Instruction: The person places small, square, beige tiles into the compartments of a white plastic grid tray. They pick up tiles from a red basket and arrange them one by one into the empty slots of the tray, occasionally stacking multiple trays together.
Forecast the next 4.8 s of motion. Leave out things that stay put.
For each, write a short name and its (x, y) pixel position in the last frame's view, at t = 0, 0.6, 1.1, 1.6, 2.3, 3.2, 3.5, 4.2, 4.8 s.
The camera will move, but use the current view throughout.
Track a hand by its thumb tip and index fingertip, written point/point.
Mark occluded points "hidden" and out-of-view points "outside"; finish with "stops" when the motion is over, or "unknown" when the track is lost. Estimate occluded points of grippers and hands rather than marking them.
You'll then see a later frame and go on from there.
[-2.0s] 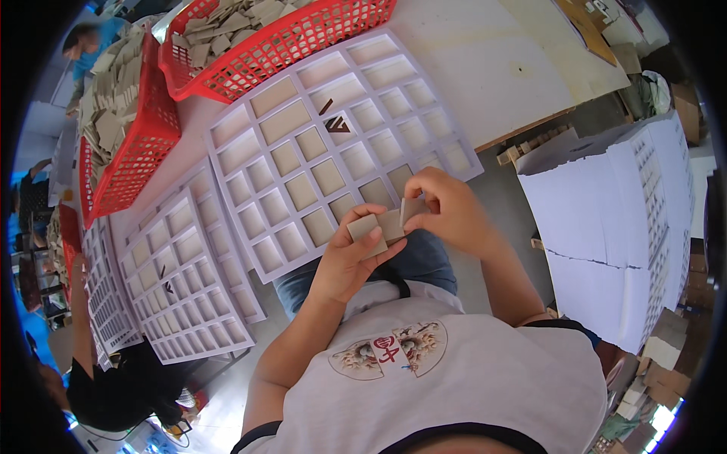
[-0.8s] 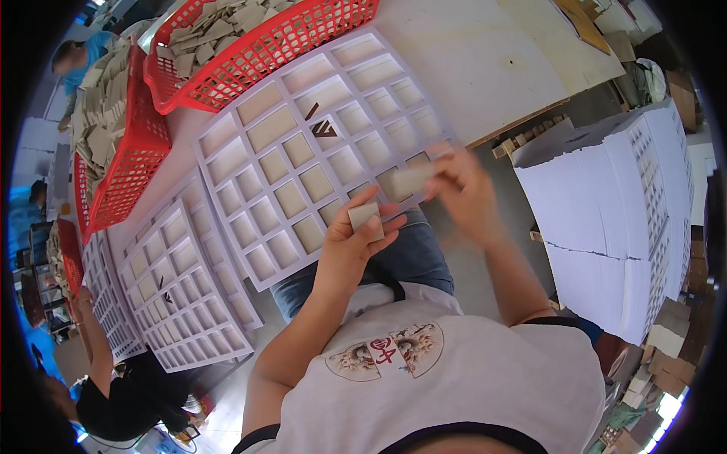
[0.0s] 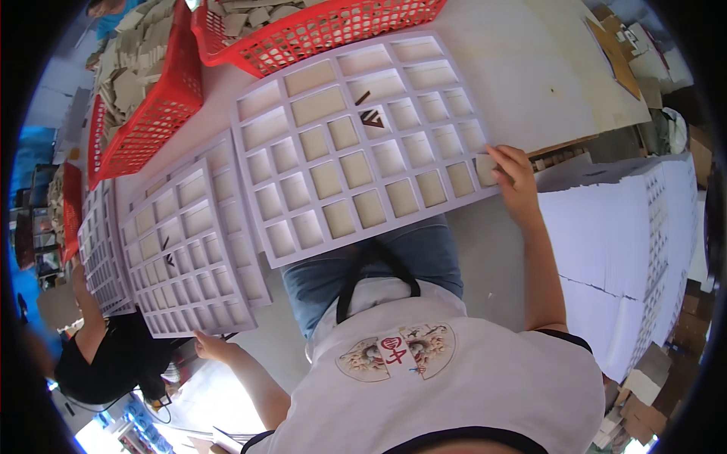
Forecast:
white grid tray: (179, 255) (172, 256) (279, 215) (366, 145) stops
bunch of beige tiles: hidden hidden hidden hidden hidden hidden outside (281, 56) (318, 305)
left hand: (191, 329)/(194, 333) (184, 338)/(190, 327) (319, 341)/(316, 319) (188, 189)/(197, 151) outside (397, 12)/outside outside (258, 48)/(289, 11) (312, 310)/(327, 264)
right hand: (498, 170)/(485, 150) (482, 171)/(467, 155) (372, 220)/(365, 173) (500, 87)/(505, 70) outside (414, 8)/outside outside (306, 8)/(306, 34) (326, 193)/(323, 187)

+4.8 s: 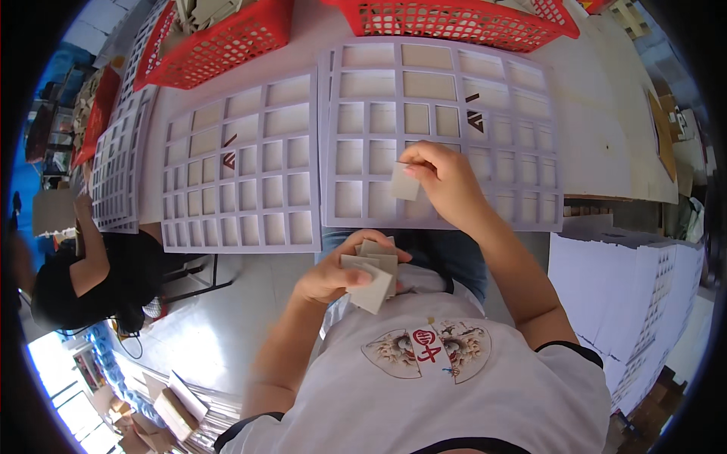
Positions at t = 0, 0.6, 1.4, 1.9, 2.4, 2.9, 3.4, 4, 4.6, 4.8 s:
bunch of beige tiles: (371, 276) (387, 254) (410, 266) (411, 255) (429, 262) (432, 248) (436, 255) (441, 255) (448, 258) (447, 257)
square beige tile: (406, 182) (417, 200) stops
square beige tile: hidden hidden hidden hidden hidden (446, 254) (482, 203) stops
square beige tile: hidden hidden hidden hidden hidden hidden hidden (461, 241) (506, 199) (505, 199)
left hand: (368, 278)/(390, 237) (389, 258)/(400, 219) (418, 276)/(423, 232) (421, 261)/(423, 219) (439, 280)/(437, 211) (441, 262)/(438, 214) (443, 268)/(446, 227) (452, 267)/(453, 223) (459, 269)/(463, 227) (458, 268)/(463, 227)
right hand: (412, 168)/(410, 161) (429, 214)/(424, 196) (468, 187)/(465, 178) (460, 195)/(450, 181) (451, 250)/(453, 230) (463, 256)/(461, 236) (486, 192)/(480, 182) (467, 256)/(473, 237) (515, 205)/(519, 185) (514, 204)/(518, 190)

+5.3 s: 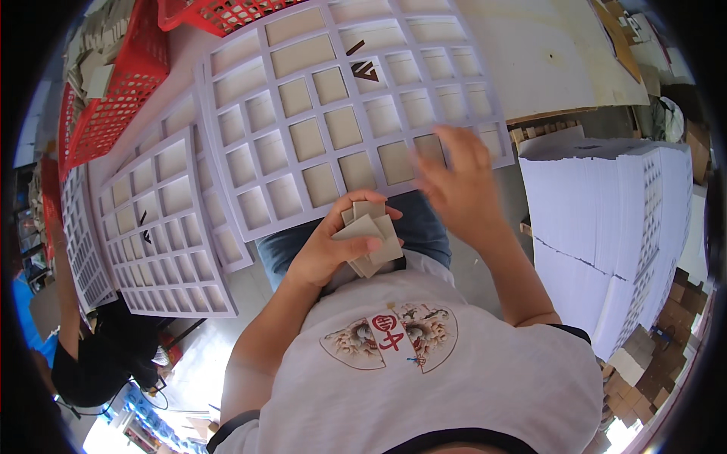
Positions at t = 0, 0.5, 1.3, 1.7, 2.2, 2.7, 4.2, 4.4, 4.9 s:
white grid tray: (157, 230) (157, 230) (157, 230) (157, 230) (157, 230) (157, 230) (163, 238) (149, 245) (333, 99)
bunch of beige tiles: (368, 238) (368, 228) (379, 235) (394, 239) (388, 227) (383, 232) (190, 339) (183, 364) (245, 287)
square beige tile: hidden (389, 232) (462, 148) (463, 146) (463, 146) (463, 146) (463, 146) (463, 146) hidden
square beige tile: hidden hidden hidden hidden hidden (428, 185) (485, 147) (485, 147) hidden
left hand: (380, 248)/(382, 196) (383, 241)/(377, 184) (397, 245)/(399, 197) (412, 254)/(407, 179) (404, 239)/(394, 188) (405, 247)/(395, 199) (177, 334)/(168, 318) (172, 361)/(160, 337) (248, 288)/(240, 252)
right hand: (419, 184)/(423, 160) (394, 226)/(403, 211) (476, 150)/(469, 135) (418, 214)/(416, 197) (436, 193)/(435, 182) (459, 173)/(456, 161) (213, 259)/(219, 225) (200, 255)/(204, 225) (498, 110)/(486, 84)

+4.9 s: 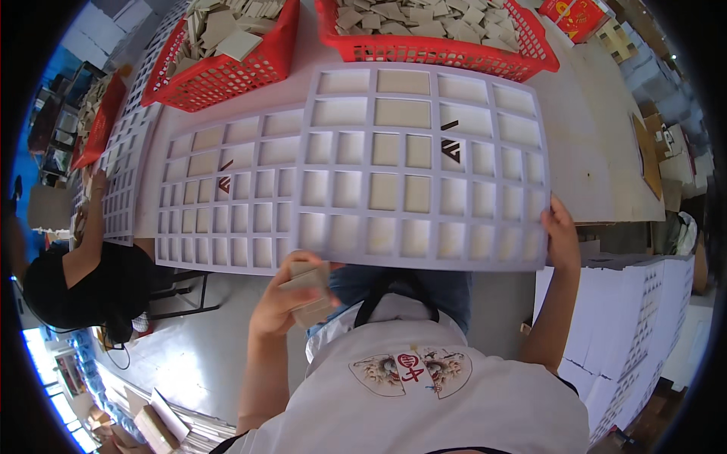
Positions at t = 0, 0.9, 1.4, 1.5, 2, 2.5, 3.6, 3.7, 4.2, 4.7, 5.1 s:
bunch of beige tiles: (308, 292) (374, 275) (376, 281) (381, 286) (382, 282) (395, 296) (420, 285) (421, 284) (429, 279) (445, 280) (456, 270)
square beige tile: hidden (375, 260) (390, 241) (405, 216) (395, 232) stops
square beige tile: hidden hidden hidden hidden hidden hidden hidden hidden (456, 261) (497, 229) (513, 234)
left hand: (313, 293)/(314, 260) (387, 269)/(377, 244) (388, 272)/(384, 250) (394, 278)/(390, 258) (391, 272)/(391, 256) (406, 282)/(416, 269) (428, 297)/(436, 262) (431, 294)/(437, 261) (437, 283)/(436, 270) (455, 287)/(458, 262) (462, 272)/(455, 265)
right hand: (542, 213)/(537, 191) (400, 260)/(383, 235) (405, 245)/(403, 229) (418, 221)/(412, 208) (413, 233)/(406, 226) (441, 228)/(444, 221) (473, 215)/(472, 207) (471, 215)/(471, 209) (466, 262)/(461, 248) (494, 230)/(492, 220) (489, 265)/(490, 251)

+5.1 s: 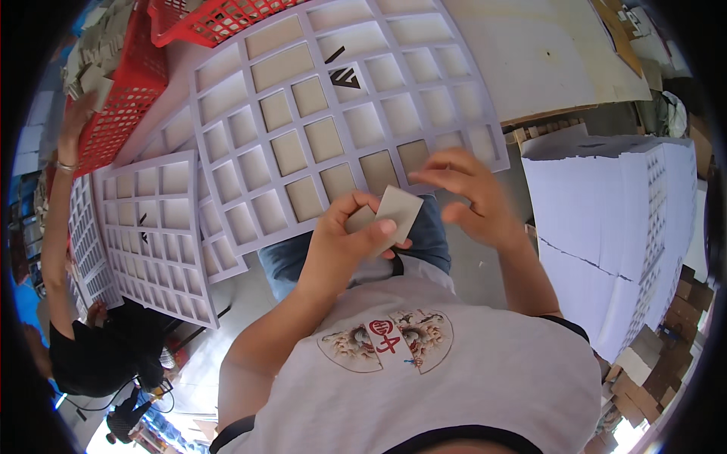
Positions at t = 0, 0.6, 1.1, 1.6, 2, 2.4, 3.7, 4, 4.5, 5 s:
white grid tray: (324, 112) (324, 112) (324, 112) (324, 112) (329, 113) (330, 114) (366, 91) (343, 20) (358, 34) (532, 58)
square beige tile: (303, 199) (303, 199) (303, 199) (303, 199) (303, 199) (303, 199) (335, 228) hidden hidden hidden
square beige tile: (338, 183) (338, 183) (338, 183) (338, 183) (338, 183) (338, 183) (378, 221) hidden hidden hidden
square beige tile: (378, 170) (378, 170) (378, 170) (378, 170) (378, 170) (378, 170) (421, 214) hidden hidden hidden
square beige tile: (415, 158) (415, 158) (415, 158) (415, 158) (415, 158) (415, 158) (455, 224) hidden hidden hidden
square beige tile: (399, 212) (452, 146) (453, 150) (453, 150) (453, 150) (453, 150) (501, 196) hidden hidden hidden
square beige tile: hidden (393, 214) (408, 209) (482, 138) (477, 158) (478, 164) (531, 188) hidden hidden hidden
left hand: (393, 220)/(385, 211) (398, 223)/(399, 185) (407, 217)/(397, 189) (275, 186)/(261, 159) (236, 211)/(215, 192) (232, 209)/(208, 187) (199, 164)/(179, 146) (152, 156)/(135, 130) (197, 144)/(205, 129) (422, 102)/(408, 63)
right hand: (430, 198)/(425, 180) (466, 141)/(456, 124) (452, 204)/(434, 181) (499, 140)/(489, 119) (494, 161)/(486, 138) (486, 192)/(482, 147) (560, 139)/(541, 106) (546, 75)/(535, 44) (519, 75)/(507, 46) (618, 139)/(604, 130)

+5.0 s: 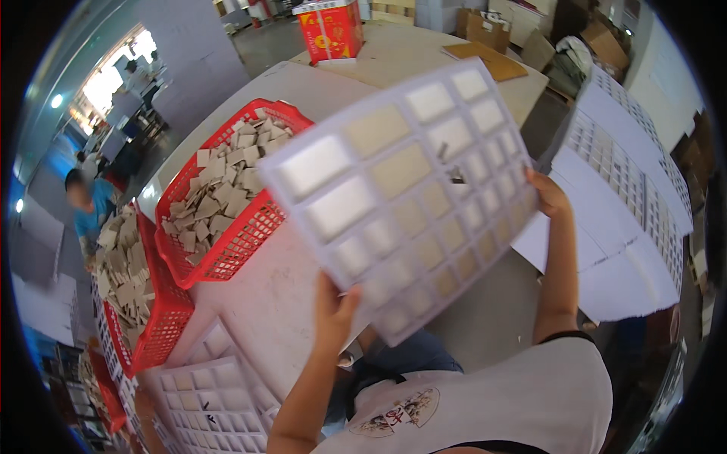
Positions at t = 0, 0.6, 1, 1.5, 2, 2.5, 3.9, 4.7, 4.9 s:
white grid tray: (415, 195) (434, 146) (401, 147) stops
white grid tray: (216, 414) (216, 414) (216, 414) (225, 403) (245, 383) (249, 380) (238, 417) (231, 416) (261, 367)
bunch of beige tiles: hidden hidden hidden hidden hidden hidden hidden (215, 175) (230, 157)
left hand: (356, 286)/(339, 262) (380, 179)/(377, 196) (256, 356)/(246, 348) outside/(258, 444) (297, 429)/(304, 418) (273, 441)/(276, 428) outside outside/(269, 453) (329, 414)/(325, 402)
right hand: (528, 171)/(516, 174) (503, 111)/(506, 117) (358, 183)/(355, 177) (220, 204)/(220, 186) (198, 241)/(182, 204) (204, 239)/(191, 219) (235, 200)/(224, 197) (207, 171)/(200, 158) (216, 145)/(213, 125)

